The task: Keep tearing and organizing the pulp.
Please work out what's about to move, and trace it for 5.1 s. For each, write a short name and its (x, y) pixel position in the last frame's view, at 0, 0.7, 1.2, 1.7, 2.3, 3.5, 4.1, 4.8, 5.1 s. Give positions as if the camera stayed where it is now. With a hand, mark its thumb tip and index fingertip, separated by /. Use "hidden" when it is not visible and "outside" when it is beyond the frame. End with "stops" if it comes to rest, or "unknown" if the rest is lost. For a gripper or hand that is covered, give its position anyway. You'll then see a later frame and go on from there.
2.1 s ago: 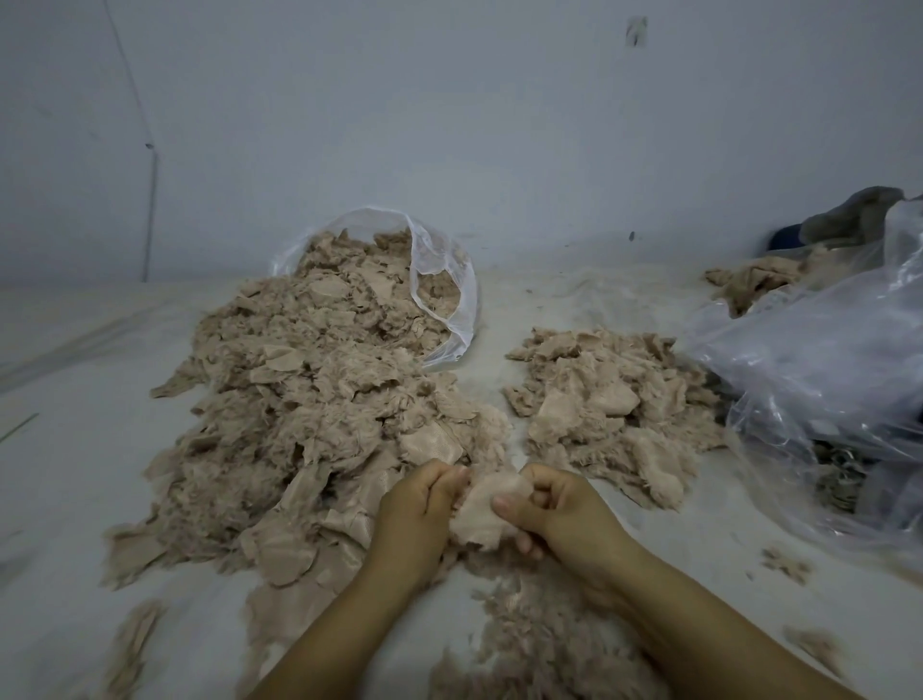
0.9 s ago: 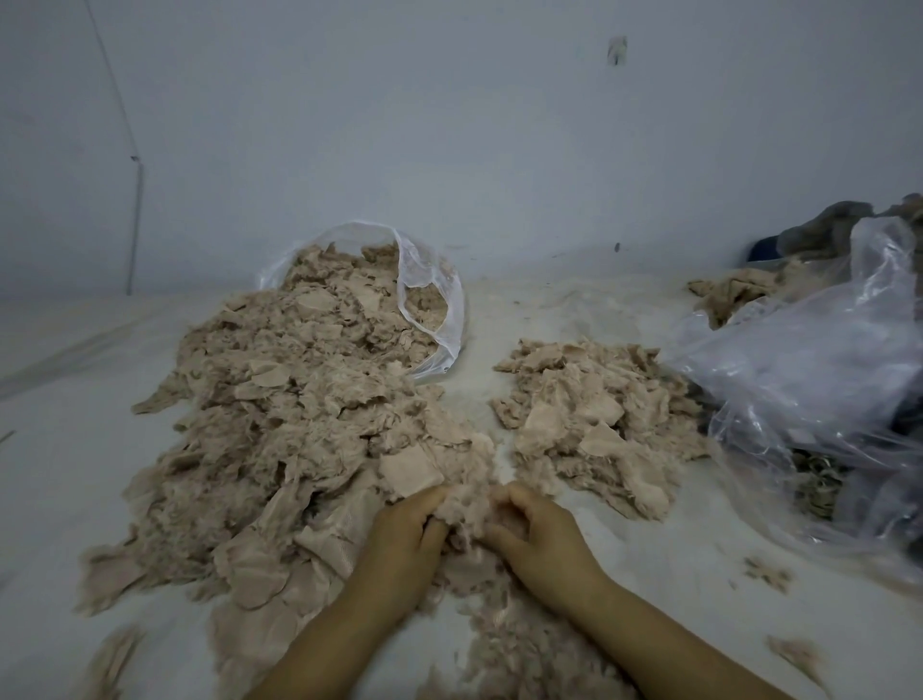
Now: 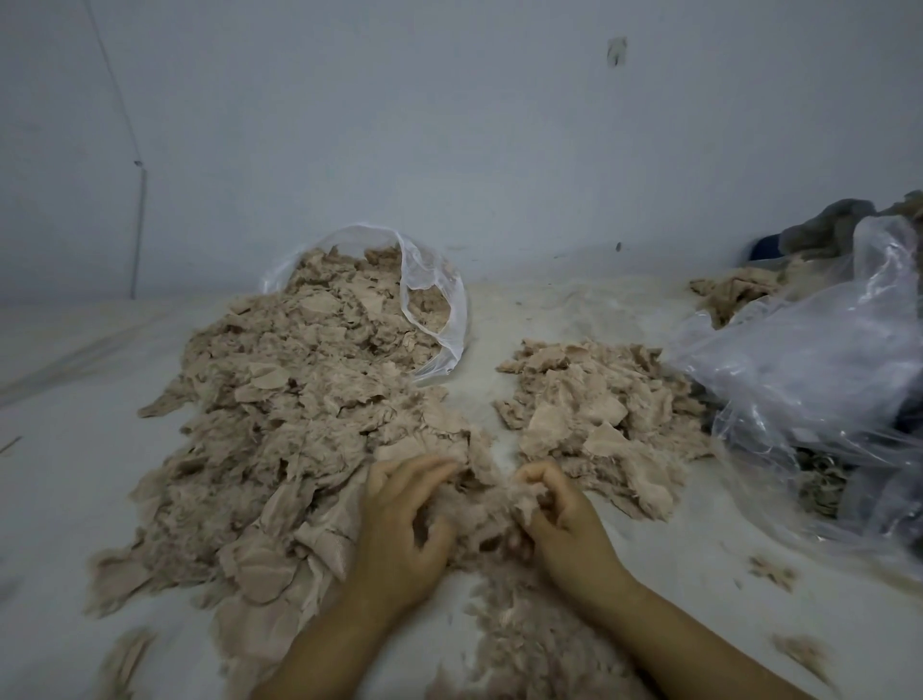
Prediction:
frayed beige pulp piece: (487, 511) (468, 527) (476, 529) (458, 515) (560, 426) (567, 430) stops
rounded beige pulp scrap: hidden hidden hidden hidden hidden (509, 531) (501, 535) (504, 538) (511, 553)
left hand: (460, 506)/(467, 463) (445, 487)/(455, 512) (459, 486)/(460, 509) (436, 477)/(436, 511) (429, 475)/(437, 501) (461, 492)/(471, 473) (482, 523)/(492, 537) (503, 534)/(498, 542) (505, 542)/(499, 558)
right hand: (515, 496)/(504, 491) (488, 499)/(491, 528) (491, 496)/(498, 521) (544, 457)/(553, 479) (576, 440)/(580, 441) (504, 493)/(512, 517) (488, 509)/(496, 520) (484, 508)/(490, 512) (491, 501)/(496, 506)

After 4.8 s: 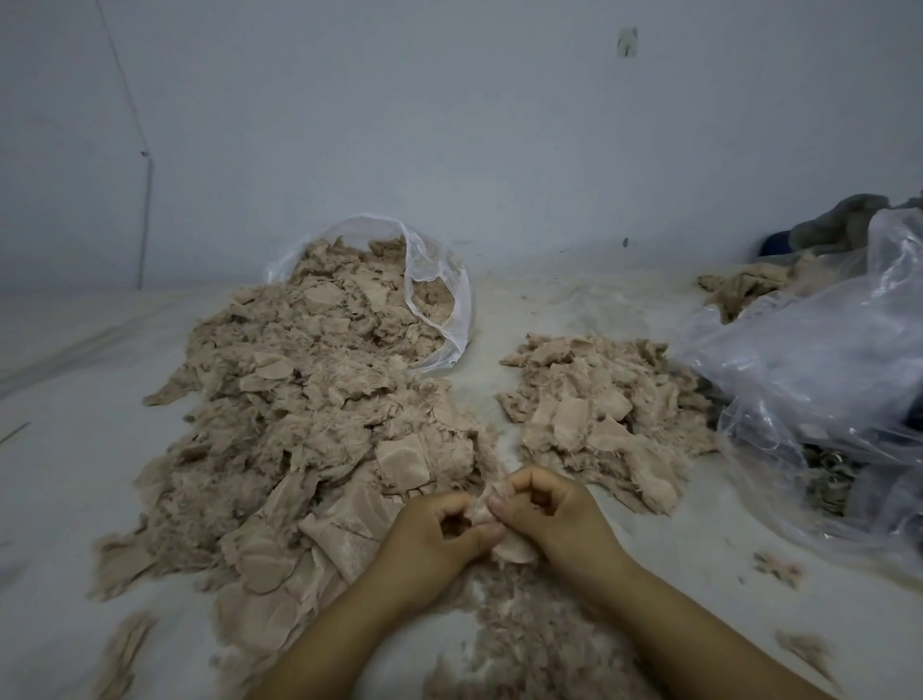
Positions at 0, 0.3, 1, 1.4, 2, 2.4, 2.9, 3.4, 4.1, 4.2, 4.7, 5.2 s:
rounded beige pulp scrap: (505, 530) (513, 545) (497, 552) (490, 550) (489, 534) (480, 529) (475, 511) (464, 508) (601, 389) stops
thin beige pulp scrap: hidden hidden hidden hidden hidden hidden hidden hidden (470, 522) (470, 518) (497, 503) (501, 479)
left hand: (504, 526)/(499, 533) (506, 534)/(500, 550) (511, 531)/(501, 546) (508, 531)/(498, 552) (500, 514)/(482, 544) (494, 502)/(498, 524) (465, 485)/(457, 511) (477, 485)/(462, 513) (466, 499)/(483, 495) (460, 490)/(476, 489) (489, 524)/(490, 532) (430, 488)/(454, 481)
right hand: (486, 499)/(492, 503) (492, 492)/(497, 498) (480, 501)/(492, 520) (478, 517)/(493, 508) (494, 479)/(503, 494) (489, 479)/(505, 493) (499, 500)/(514, 512) (489, 514)/(491, 516) (481, 508)/(485, 514) (490, 502)/(492, 512) (508, 493)/(523, 481) (520, 487)/(526, 473)

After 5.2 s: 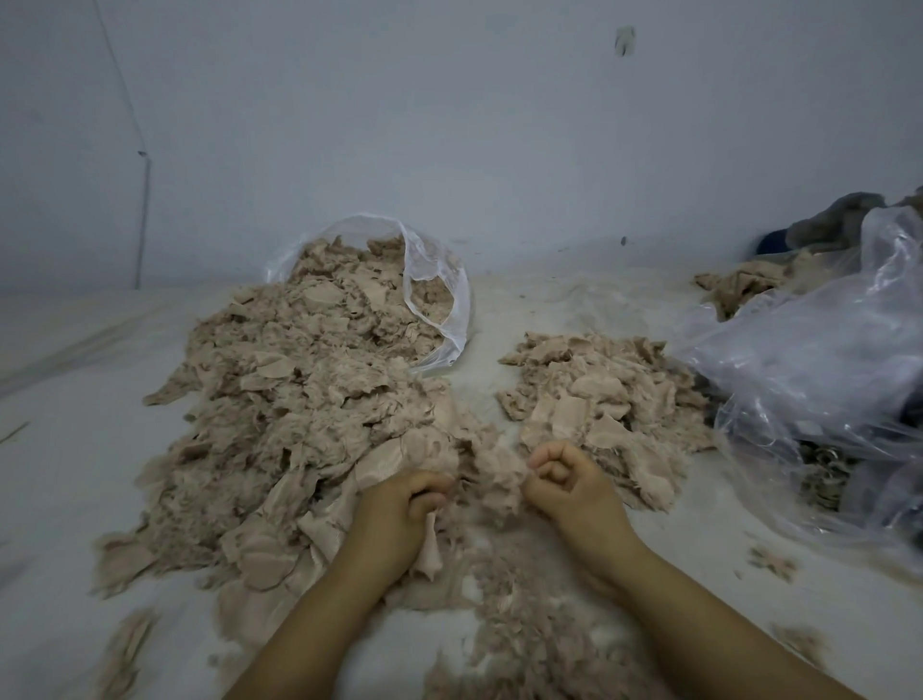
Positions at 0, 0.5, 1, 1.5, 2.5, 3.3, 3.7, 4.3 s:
thin beige pulp scrap: (500, 476) (491, 525) (494, 534) (590, 418) hidden hidden hidden hidden
beige pulp flake: hidden hidden hidden hidden (464, 510) (498, 503) (485, 496) (477, 548)
left hand: (430, 486)/(453, 478) (486, 489)/(472, 457) (488, 490)/(495, 491) (444, 469)/(442, 506) (442, 466)/(434, 478) (462, 486)/(460, 527) (457, 477)/(457, 517) (472, 483)/(480, 502)
right hand: (519, 484)/(525, 470) (520, 504)/(497, 499) (474, 508)/(487, 528) (571, 432)/(548, 453) (492, 517)/(488, 457) (513, 465)/(506, 508) (491, 492)/(495, 506) (468, 517)/(478, 515)

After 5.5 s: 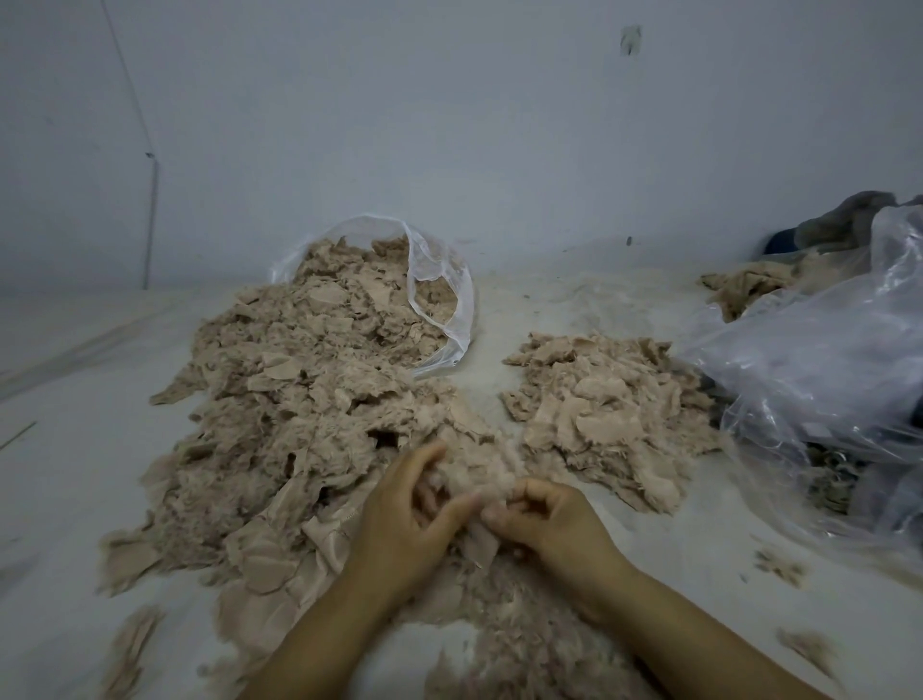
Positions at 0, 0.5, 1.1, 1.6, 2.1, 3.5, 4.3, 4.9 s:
oval beige pulp scrap: (473, 498) (467, 524) (485, 488) (500, 491) (590, 403) (606, 406) stops
flat beige pulp scrap: hidden hidden hidden hidden hidden (479, 483) (506, 487) (528, 475)
left hand: (486, 492)/(463, 457) (437, 472)/(440, 469) (472, 507)/(473, 525) (452, 476)/(452, 521) (458, 518)/(472, 476) (479, 491)/(471, 470) (496, 490)/(479, 472) (399, 444)/(413, 484)
right hand: (479, 512)/(490, 515) (475, 524)/(489, 518) (505, 484)/(514, 499) (523, 461)/(534, 477) (568, 442)/(559, 437) (495, 492)/(483, 496) (493, 495)/(491, 495) (520, 479)/(530, 485)

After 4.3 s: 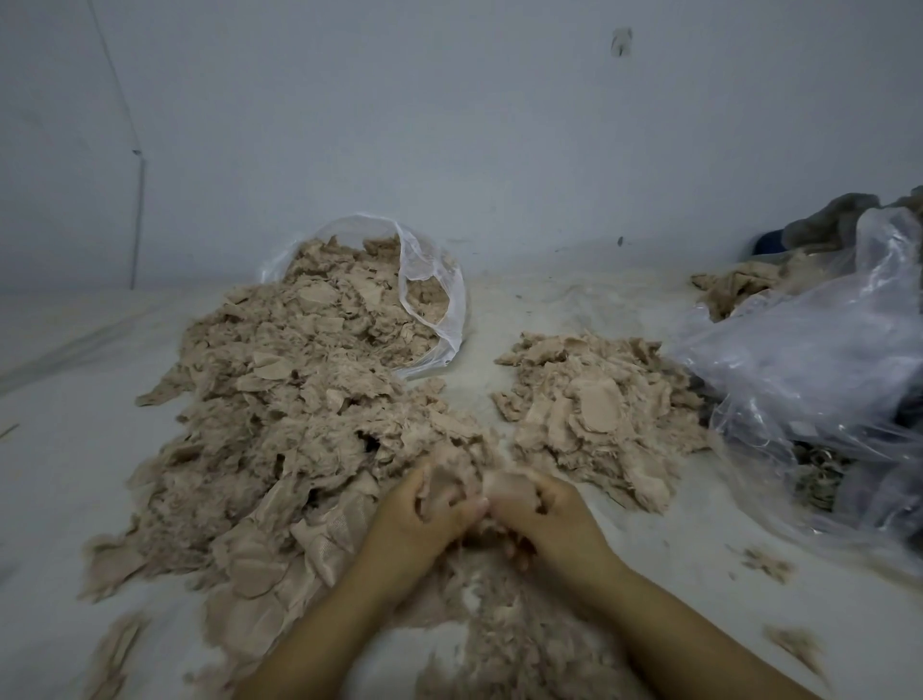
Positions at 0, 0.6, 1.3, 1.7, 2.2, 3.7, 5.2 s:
flat beige pulp scrap: (498, 488) (519, 476) (475, 541) (507, 490) (621, 420) stops
fibrous beige pulp piece: hidden hidden hidden hidden hidden (451, 506) (476, 540)
left hand: (487, 491)/(470, 473) (389, 446)/(404, 485) (429, 464)/(439, 483) (474, 513)/(475, 513) (466, 517)/(476, 498) (426, 472)/(430, 500) (429, 472)/(434, 500)
right hand: (484, 496)/(483, 496) (512, 479)/(521, 485) (476, 510)/(493, 529) (518, 464)/(518, 467) (479, 508)/(484, 473) (475, 517)/(481, 478) (480, 499)/(493, 513)

